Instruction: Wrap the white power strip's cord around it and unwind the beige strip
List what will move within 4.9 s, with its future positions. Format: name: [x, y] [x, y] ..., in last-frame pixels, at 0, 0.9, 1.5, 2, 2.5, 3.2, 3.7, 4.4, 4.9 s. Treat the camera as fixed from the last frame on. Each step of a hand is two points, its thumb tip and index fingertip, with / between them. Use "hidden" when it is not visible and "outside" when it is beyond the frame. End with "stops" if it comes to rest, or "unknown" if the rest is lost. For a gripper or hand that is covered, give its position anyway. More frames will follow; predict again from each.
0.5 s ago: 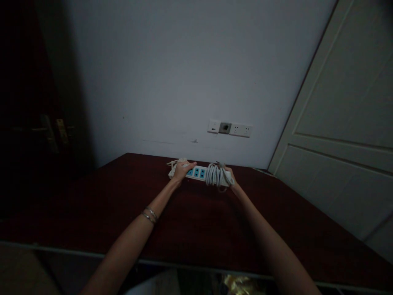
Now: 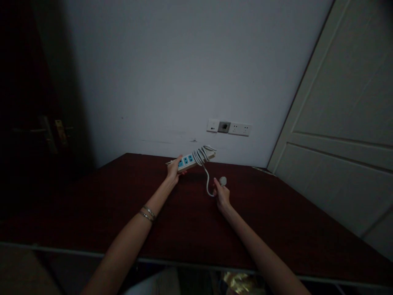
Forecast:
white power strip with blue sockets: [194, 159] [206, 180] [220, 191] [212, 188] [211, 172] [204, 169] [207, 169] [201, 175] [199, 171]
left hand: [182, 156]/[184, 162] [199, 172]/[194, 173] [207, 173]/[202, 176] [203, 170]/[199, 174] [197, 163]/[196, 169] [191, 168]/[195, 175] [196, 171]/[197, 176] [201, 179]/[201, 171] [200, 176]/[195, 165]
right hand: [214, 179]/[214, 186] [215, 155]/[223, 166] [224, 151]/[226, 161] [237, 165]/[236, 168] unknown

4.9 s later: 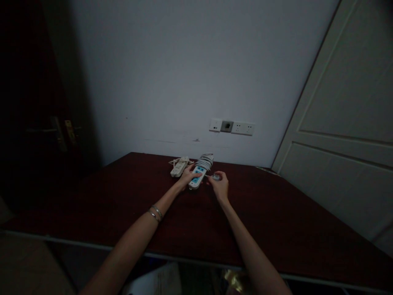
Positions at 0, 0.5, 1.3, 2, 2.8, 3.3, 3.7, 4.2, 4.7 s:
left hand: [202, 174]/[198, 164] [205, 176]/[196, 161] [207, 179]/[202, 169] [207, 179]/[204, 168] [207, 178]/[201, 168] [206, 180]/[202, 169] [204, 180]/[203, 169] stops

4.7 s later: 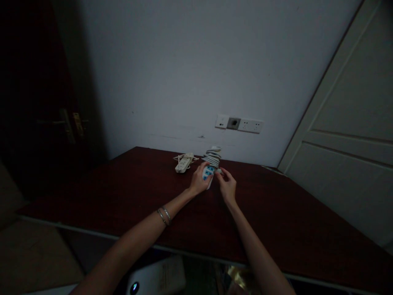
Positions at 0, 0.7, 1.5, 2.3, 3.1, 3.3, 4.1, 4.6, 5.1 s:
white power strip with blue sockets: [211, 166] [212, 171] [208, 173] [209, 175] [212, 172] stops
left hand: [212, 175]/[210, 164] [212, 173]/[210, 167] [205, 175]/[206, 174] [206, 175]/[206, 175] [213, 177]/[210, 172] [213, 176]/[208, 171] [212, 178]/[208, 171] [211, 179]/[208, 173] [212, 177]/[209, 170]
right hand: [217, 173]/[220, 169] [218, 173]/[221, 170] [210, 178]/[214, 173] [210, 178]/[215, 173] [216, 176]/[218, 170] [216, 175]/[217, 170] [215, 176]/[218, 172] [214, 176]/[217, 174] [217, 176]/[222, 163]

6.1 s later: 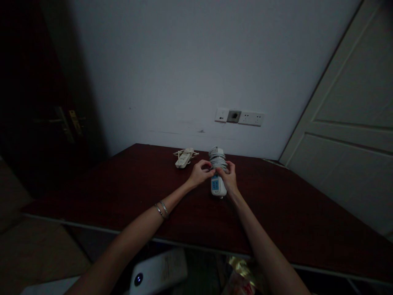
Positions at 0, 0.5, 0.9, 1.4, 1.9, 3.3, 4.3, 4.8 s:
white power strip with blue sockets: [218, 171] [216, 170] [216, 168] [216, 167] [210, 166] hidden [268, 168] [268, 163]
left hand: [215, 172]/[212, 167] [220, 172]/[213, 166] [218, 178]/[215, 170] [220, 175]/[210, 156] [216, 169]/[205, 160] [215, 178]/[216, 178] [214, 186]/[217, 183] [183, 152]/[177, 147]
right hand: [218, 168]/[226, 163] [222, 168]/[223, 162] [221, 177]/[223, 160] [221, 170]/[224, 160] [216, 169]/[216, 162] unknown

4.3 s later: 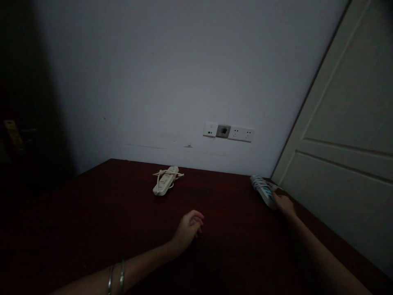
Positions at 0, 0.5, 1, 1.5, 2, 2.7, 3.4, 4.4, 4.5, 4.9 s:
beige power strip: [166, 180] [166, 180] [166, 181] [177, 176] [205, 165] [195, 172] [199, 179] [197, 181] stops
left hand: [199, 227]/[204, 220] [163, 175]/[157, 168] [165, 175]/[160, 174] [175, 174]/[171, 166] [190, 163]/[180, 156] [196, 159]/[196, 159] [196, 167]/[196, 161] [194, 169]/[187, 157] stops
right hand: [273, 193]/[274, 199] [236, 183]/[235, 177] [175, 176]/[184, 172] [177, 173]/[188, 165] [210, 164]/[219, 159] [208, 173]/[211, 156] [203, 170]/[204, 169] [207, 169]/[208, 168] stops

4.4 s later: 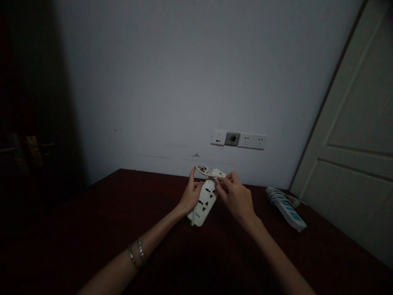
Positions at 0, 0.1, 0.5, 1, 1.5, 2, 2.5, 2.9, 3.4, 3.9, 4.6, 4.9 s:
beige power strip: [206, 197] [206, 198] [205, 200] [204, 202] [198, 198] [208, 213] [205, 209] [204, 181] [203, 174] [199, 173] [204, 192] [202, 202]
left hand: [203, 182]/[194, 169] [203, 182]/[194, 168] [204, 183]/[197, 167] [206, 190]/[200, 169] [198, 190]/[203, 179] [210, 220]/[222, 185] [205, 211]/[210, 179] [199, 187]/[195, 162] [200, 181]/[192, 156] [196, 181]/[189, 156] [199, 198]/[199, 174] [203, 205]/[203, 179]
right hand: [218, 183]/[218, 181] [217, 183]/[216, 181] [220, 183]/[216, 183] [218, 191]/[217, 195] [250, 166]/[253, 167] [277, 165]/[282, 170] [305, 167]/[316, 167] [274, 162]/[282, 168] [240, 179]/[237, 184] [228, 197]/[238, 206] [219, 185]/[220, 180] [223, 187]/[218, 179]

